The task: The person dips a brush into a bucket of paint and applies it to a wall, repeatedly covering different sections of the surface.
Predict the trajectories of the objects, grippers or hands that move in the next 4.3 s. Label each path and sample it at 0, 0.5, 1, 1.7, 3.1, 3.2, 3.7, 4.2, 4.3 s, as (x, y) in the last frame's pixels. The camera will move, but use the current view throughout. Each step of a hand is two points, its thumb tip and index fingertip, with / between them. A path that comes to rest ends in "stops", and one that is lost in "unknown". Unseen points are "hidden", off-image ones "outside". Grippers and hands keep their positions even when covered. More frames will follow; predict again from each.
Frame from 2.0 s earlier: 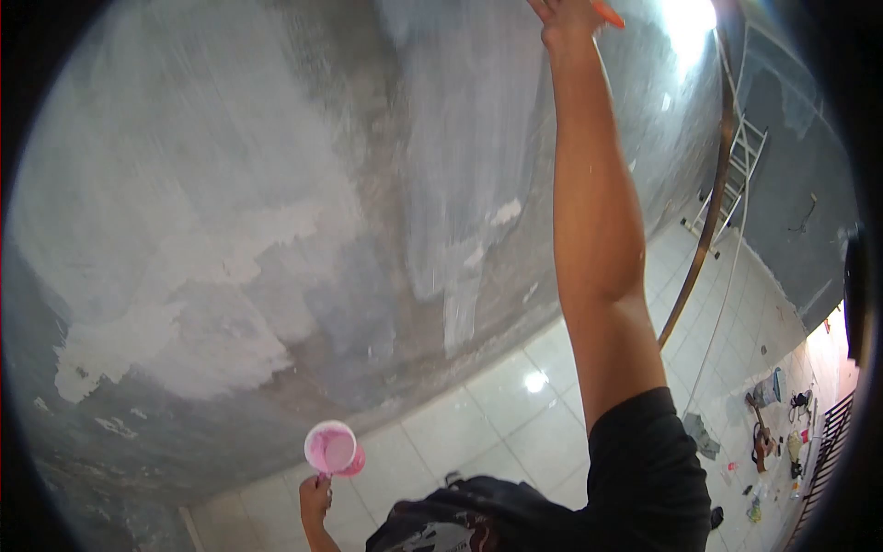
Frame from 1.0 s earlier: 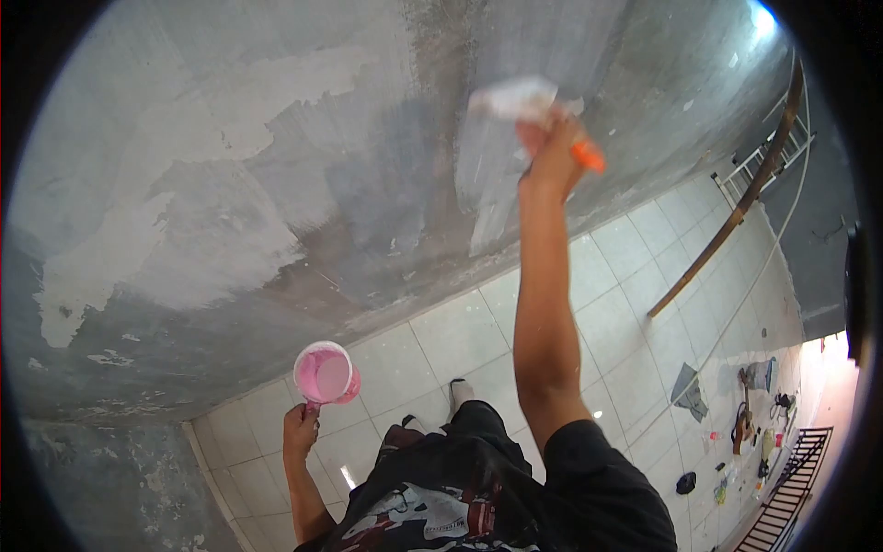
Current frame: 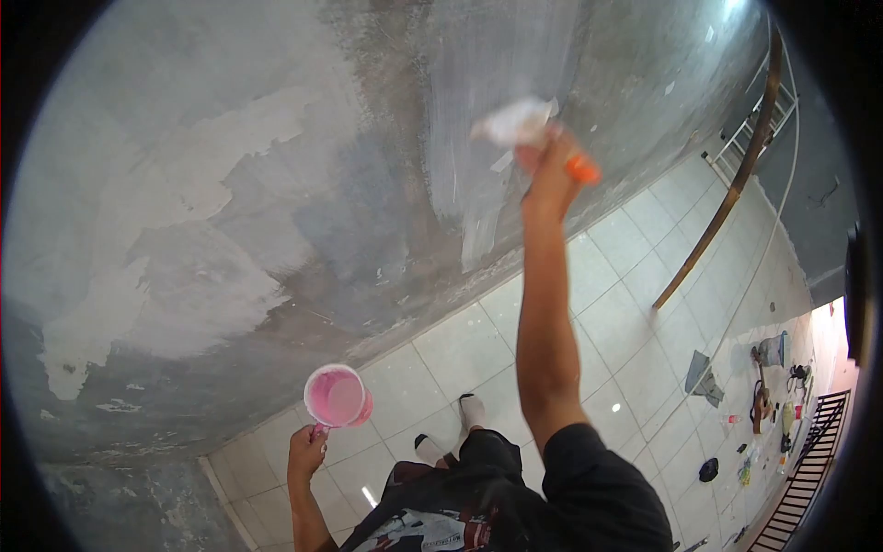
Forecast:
wide paintbrush with orange handle: (528, 131) (540, 136) (501, 287) (541, 194) (460, 295) (462, 294) (449, 171) (435, 276) (420, 234)
small pink paint bucket with handle: (337, 397) (337, 390) (359, 404) (383, 399) (355, 421) (355, 421) (337, 423) (320, 431) (315, 430)
left hand: (325, 432)/(322, 440) (330, 427)/(329, 437) (351, 434)/(350, 444) (371, 429)/(367, 435) (345, 448)/(343, 453) (344, 447)/(341, 453) (326, 455)/(323, 461) (310, 461)/(309, 467) (307, 460)/(305, 468)
right hand: (556, 131)/(550, 125) (568, 153)/(564, 147) (510, 288)/(509, 286) (562, 210)/(557, 200) (470, 300)/(470, 297) (471, 298)/(472, 295) (482, 186)/(485, 168) (447, 276)/(451, 274) (436, 227)/(436, 222)

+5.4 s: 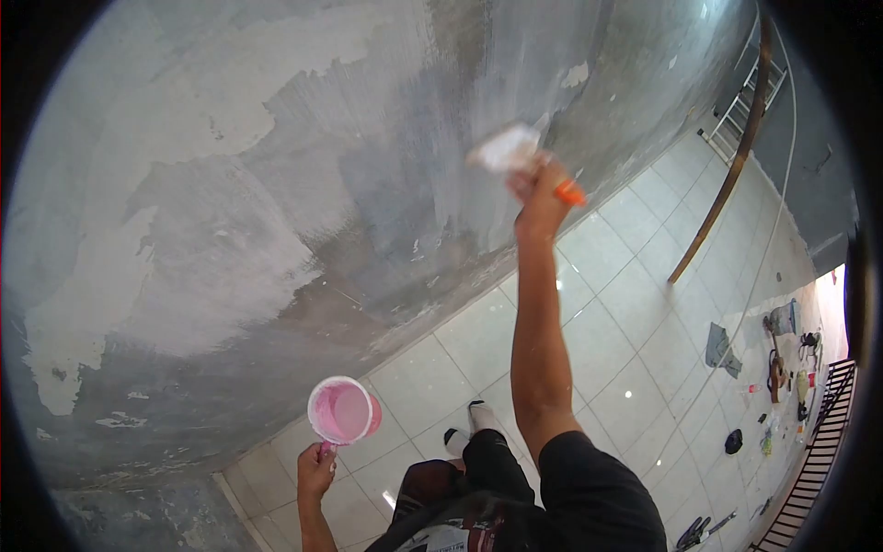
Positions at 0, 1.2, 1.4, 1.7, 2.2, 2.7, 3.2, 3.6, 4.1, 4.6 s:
wide paintbrush with orange handle: (517, 156) outside (496, 105) (486, 127) (492, 83) outside (516, 174) (522, 119) hidden outside
small pink paint bucket with handle: (342, 411) (329, 395) (327, 399) (314, 408) (297, 425) (291, 423) (300, 410) (307, 395) (310, 398) (304, 402)
left hand: (333, 450)/(332, 459) (324, 432)/(323, 445) (321, 434)/(319, 446) (307, 442)/(307, 453) (297, 457)/(298, 466) (289, 455)/(292, 464) (301, 448)/(303, 459) (308, 435)/(311, 445) (313, 433)/(316, 443) (303, 435)/(305, 444)
right hand: (543, 161)/(542, 155) outside (531, 124)/(526, 118) (506, 112)/(508, 112) (534, 98)/(527, 92) outside (541, 189)/(537, 183) (545, 109)/(540, 110) unknown

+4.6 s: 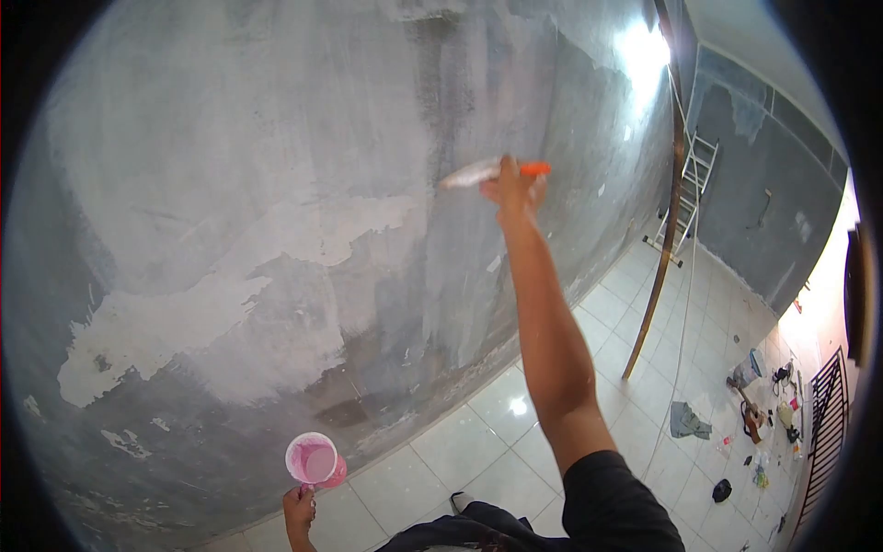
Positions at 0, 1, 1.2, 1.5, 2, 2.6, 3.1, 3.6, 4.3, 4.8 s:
wide paintbrush with orange handle: (486, 172) (492, 135) (508, 26) (502, 72) (527, 24) (509, 229) (498, 4) (469, 124) outside (466, 94)
small pink paint bucket with handle: (315, 461) (304, 470) (305, 474) (316, 476) (317, 471) (332, 475) (329, 480) (319, 478) (317, 502) (302, 493)
left hand: (310, 488)/(311, 497) (302, 497)/(303, 505) (304, 500)/(305, 508) (313, 503)/(316, 507) (315, 500)/(319, 505) (329, 502)/(331, 510) (329, 506)/(331, 513) (314, 502)/(315, 510) (316, 526)/(319, 533) (298, 515)/(300, 522)
right hand: (504, 159)/(508, 165) (517, 118)/(521, 124) (535, 24)/(533, 31) (525, 75)/(524, 75) (549, 25)/(550, 28) (530, 217)/(525, 217) (527, 7)/(520, 8) (491, 121)/(494, 123) outside (488, 74)/(495, 80)

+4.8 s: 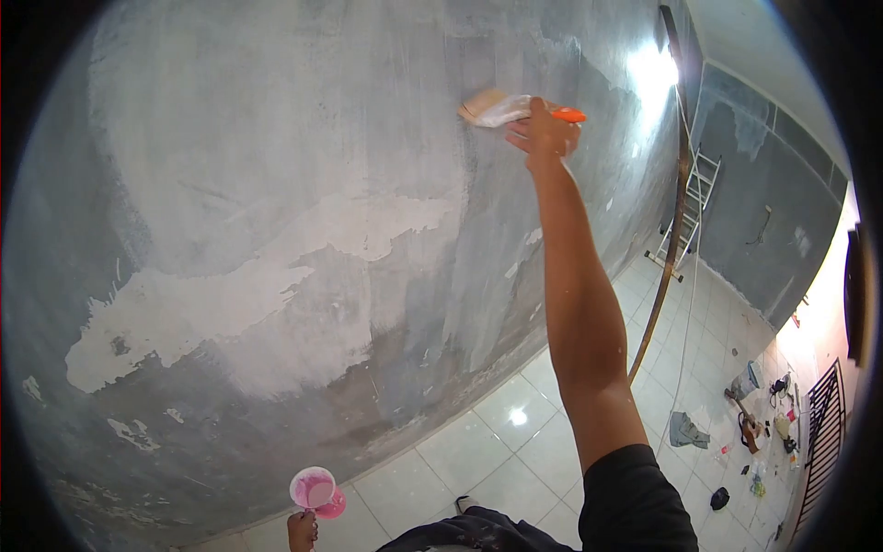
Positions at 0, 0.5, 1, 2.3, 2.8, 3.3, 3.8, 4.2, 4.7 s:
wide paintbrush with orange handle: (510, 110) outside (496, 8) (486, 57) (488, 173) (485, 166) (508, 147) (481, 277) (505, 180)
small pink paint bucket with handle: (316, 491) (320, 509) (311, 512) (322, 515) (314, 512) (325, 527) (306, 516) (313, 531) (316, 525)
left hand: (311, 514)/(313, 521) (319, 530)/(321, 537) (310, 532)/(314, 543) (320, 536)/(321, 543) (310, 534)/(312, 542) (322, 546)/outside (304, 539)/(306, 547) (307, 549)/outside (309, 545)/outside
right hand: (532, 95)/(535, 101) outside (499, 12)/(508, 9) (510, 62)/(511, 58) (500, 163)/(502, 164) (489, 190)/(494, 182) (525, 169)/(527, 161) (492, 265)/(495, 260) (516, 190)/(525, 187)

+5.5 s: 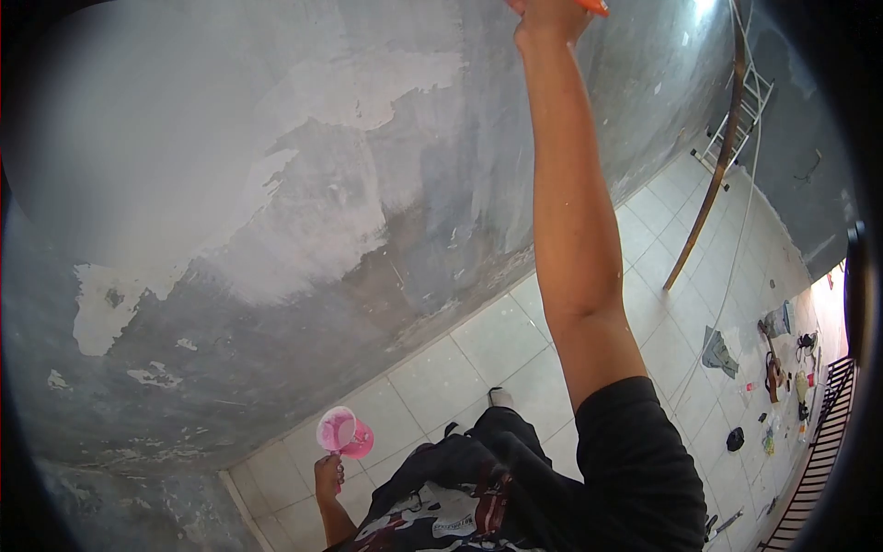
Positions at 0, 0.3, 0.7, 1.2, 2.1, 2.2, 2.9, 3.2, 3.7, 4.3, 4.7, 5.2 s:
wide paintbrush with orange handle: (593, 6) (488, 193) (507, 48) (491, 196) (499, 279) (515, 311) (601, 352) (617, 361) (621, 266) (555, 101) (535, 188) (575, 27)
small pink paint bucket with handle: (342, 432) (347, 446) (333, 435) (346, 444) (343, 430) (344, 424) (416, 378) (458, 371) (469, 374) (401, 367) (401, 356) (411, 364)
left hand: (337, 456)/(338, 463) (340, 467)/(341, 474) (328, 460)/(331, 466) (339, 467)/(340, 473) (336, 455)/(338, 463) (338, 451)/(339, 459) (407, 413)/(406, 421) (448, 409)/(445, 418) (460, 413)/(456, 423) (396, 405)/(393, 416) (390, 393)/(387, 401) (402, 398)/(399, 407)
right hand: outside (504, 195)/(505, 191) (520, 49)/(530, 41) (510, 196)/(510, 192) (514, 284)/(515, 282) (530, 315)/(530, 312) (616, 358)/(614, 354) (630, 367)/(628, 364) (639, 277)/(635, 272) (575, 118)/(573, 116) (548, 186)/(551, 187) (600, 47)/(598, 45)

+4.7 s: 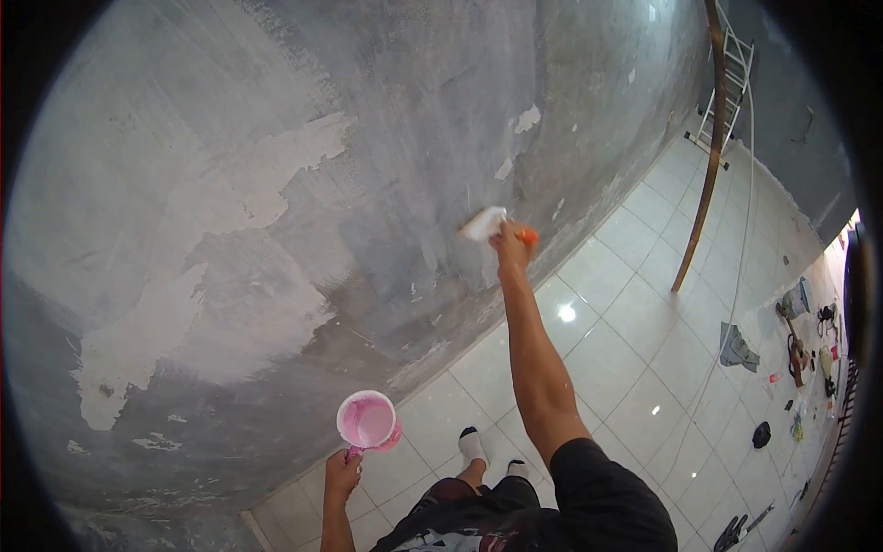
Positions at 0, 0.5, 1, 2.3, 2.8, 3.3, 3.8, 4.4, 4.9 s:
wide paintbrush with orange handle: (491, 226) (479, 28) (485, 195) (496, 213) (487, 304) (486, 282) (492, 297) (486, 376) (471, 393)
small pink paint bucket with handle: (368, 421) (378, 429) (377, 442) (430, 432) (454, 393) (466, 391) (460, 391) (464, 387) (467, 391)
left hand: (360, 456)/(357, 464) (371, 461)/(370, 469) (372, 475)/(370, 484) (417, 460)/(414, 465) (444, 415)/(439, 419) (460, 407)/(458, 413) (457, 409)/(456, 415) (463, 404)/(459, 407) (466, 408)/(461, 408)
right hand: (505, 223)/(511, 222) (515, 45)/(516, 43) (500, 189)/(501, 189) (517, 232)/(518, 227) (498, 302)/(502, 298) (500, 292)/(503, 285) (502, 302)/(503, 297) (497, 375)/(498, 373) (473, 392)/(474, 389)

